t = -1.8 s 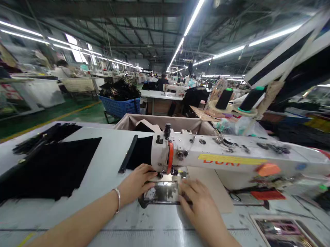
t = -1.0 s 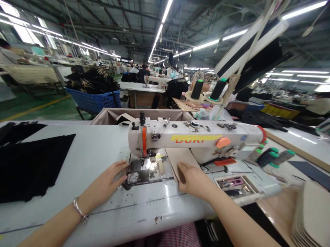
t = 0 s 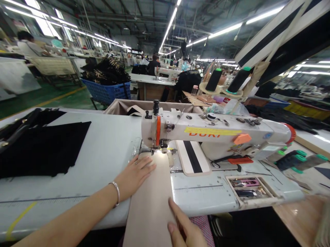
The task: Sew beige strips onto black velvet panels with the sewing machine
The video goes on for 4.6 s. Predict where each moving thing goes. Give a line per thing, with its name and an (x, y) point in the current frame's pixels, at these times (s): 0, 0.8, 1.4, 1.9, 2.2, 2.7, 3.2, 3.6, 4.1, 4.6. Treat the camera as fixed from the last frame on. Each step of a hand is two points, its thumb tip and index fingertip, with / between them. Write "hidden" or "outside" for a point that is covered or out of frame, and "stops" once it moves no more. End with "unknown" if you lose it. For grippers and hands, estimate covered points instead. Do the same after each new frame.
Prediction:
beige strip with rounded corners: (151, 206) (152, 199) (150, 203) (151, 204) (152, 203) (153, 200) (165, 201) (165, 193) (164, 193) (164, 197)
black velvet zipper panel: (44, 148) (44, 148) (38, 151) (41, 151) (48, 156) (96, 202) (129, 199) (133, 187) (132, 186) (131, 191)
left hand: (148, 173)/(157, 166) (121, 165)/(128, 156) (58, 147)/(57, 142) (52, 158)/(53, 151) (68, 152)/(75, 144) (123, 150)/(116, 152) (147, 159)/(149, 158) (149, 155)/(149, 154) (150, 165)/(153, 162) (147, 164)/(152, 161)
right hand: (170, 225)/(171, 202) (157, 176)/(153, 166) (156, 174)/(151, 162) (157, 173)/(152, 162) (154, 170)/(151, 160) (154, 170)/(152, 158) (157, 168)/(153, 157) (152, 170)/(153, 156) stops

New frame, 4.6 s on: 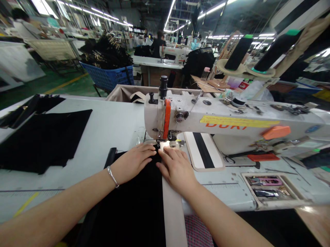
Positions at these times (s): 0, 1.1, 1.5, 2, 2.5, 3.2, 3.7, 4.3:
beige strip with rounded corners: (172, 198) (172, 196) (170, 184) (168, 166) (166, 155) (166, 144) (164, 132) (166, 127)
black velvet zipper panel: (131, 199) (129, 209) (130, 191) (133, 163) (133, 152) (135, 135) (135, 125) (135, 121)
left hand: (152, 158)/(158, 154) (151, 199)/(164, 180) (154, 176)/(164, 163) (149, 203)/(160, 197) (148, 191)/(160, 192) (149, 167)/(159, 165) (151, 149)/(158, 149) (150, 145)/(158, 147)
right hand: (158, 164)/(158, 151) (168, 242)/(158, 244) (166, 227)/(157, 222) (160, 210)/(158, 193) (164, 195)/(158, 187) (163, 173)/(159, 162) (161, 161)/(159, 150) (162, 158)/(160, 148)

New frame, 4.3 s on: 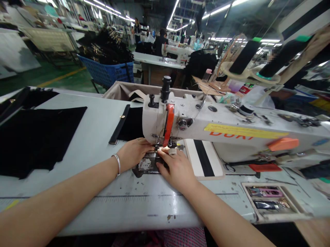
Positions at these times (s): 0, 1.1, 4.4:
beige strip with black center stripe: (203, 158) (205, 154) (153, 209)
right hand: (159, 164)/(158, 152) (184, 166)/(183, 155) (159, 171)/(156, 160)

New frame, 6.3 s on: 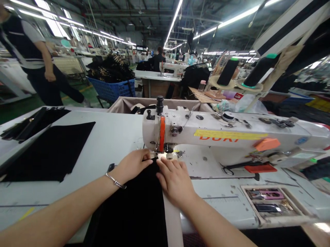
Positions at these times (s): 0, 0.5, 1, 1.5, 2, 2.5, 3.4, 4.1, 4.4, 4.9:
beige strip with black center stripe: (172, 209) (170, 205) (168, 208) (168, 212) (169, 209) (169, 212) (166, 186) (165, 168) (165, 161) (164, 151)
black velvet zipper panel: (131, 206) (131, 203) (128, 207) (127, 213) (125, 213) (123, 212) (128, 180) (131, 164) (132, 155) (134, 140)
left hand: (151, 160)/(150, 161) (151, 157)/(149, 158) (151, 171)/(157, 163) (150, 175)/(157, 169) outside outside (147, 209)/(159, 197) (145, 202)/(155, 204) (146, 187)/(155, 186) (149, 163)/(156, 164)
right hand: (158, 174)/(157, 161) (155, 176)/(156, 160) (155, 177)/(155, 162) (156, 181)/(157, 165) outside outside (161, 233)/(154, 221) (163, 211)/(154, 199) (161, 196)/(155, 186) (159, 178)/(156, 164)

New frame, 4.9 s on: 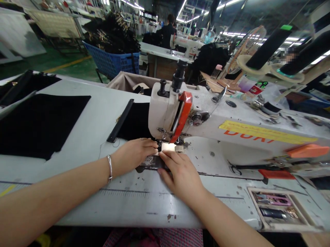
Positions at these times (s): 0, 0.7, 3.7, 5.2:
beige strip with black center stripe: (169, 141) (170, 126) hidden hidden
black velvet zipper panel: (135, 123) (135, 116) hidden hidden
stack of beige strips: hidden hidden outside (217, 161)
beige strip with rounded corners: hidden hidden outside (181, 242)
left hand: (151, 152)/(158, 154) (152, 144)/(158, 147) outside/(213, 225) (161, 227)/(158, 182)
right hand: (161, 169)/(159, 154) (161, 162)/(160, 150) unknown

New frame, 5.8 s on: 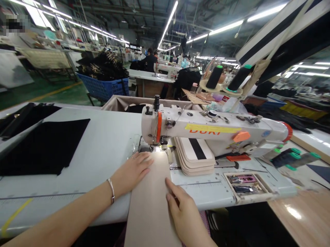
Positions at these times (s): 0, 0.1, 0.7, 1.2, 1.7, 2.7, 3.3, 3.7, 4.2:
beige strip with rounded corners: (151, 204) (151, 199) (151, 195) (151, 194) (150, 196) (157, 200) (163, 193) stops
black velvet zipper panel: (45, 146) (45, 146) (45, 146) (45, 146) (40, 140) hidden (127, 196) (127, 196) (128, 193)
left hand: (150, 168)/(156, 161) (149, 164)/(155, 159) (149, 161)/(155, 154) (116, 154)/(121, 148) (55, 141)/(59, 136) unknown
right hand: (170, 195)/(166, 179) (168, 190)/(166, 175) (168, 183)/(165, 171) (156, 171)/(152, 163) (155, 169)/(150, 159) (155, 168)/(151, 158) (151, 169)/(152, 153) stops

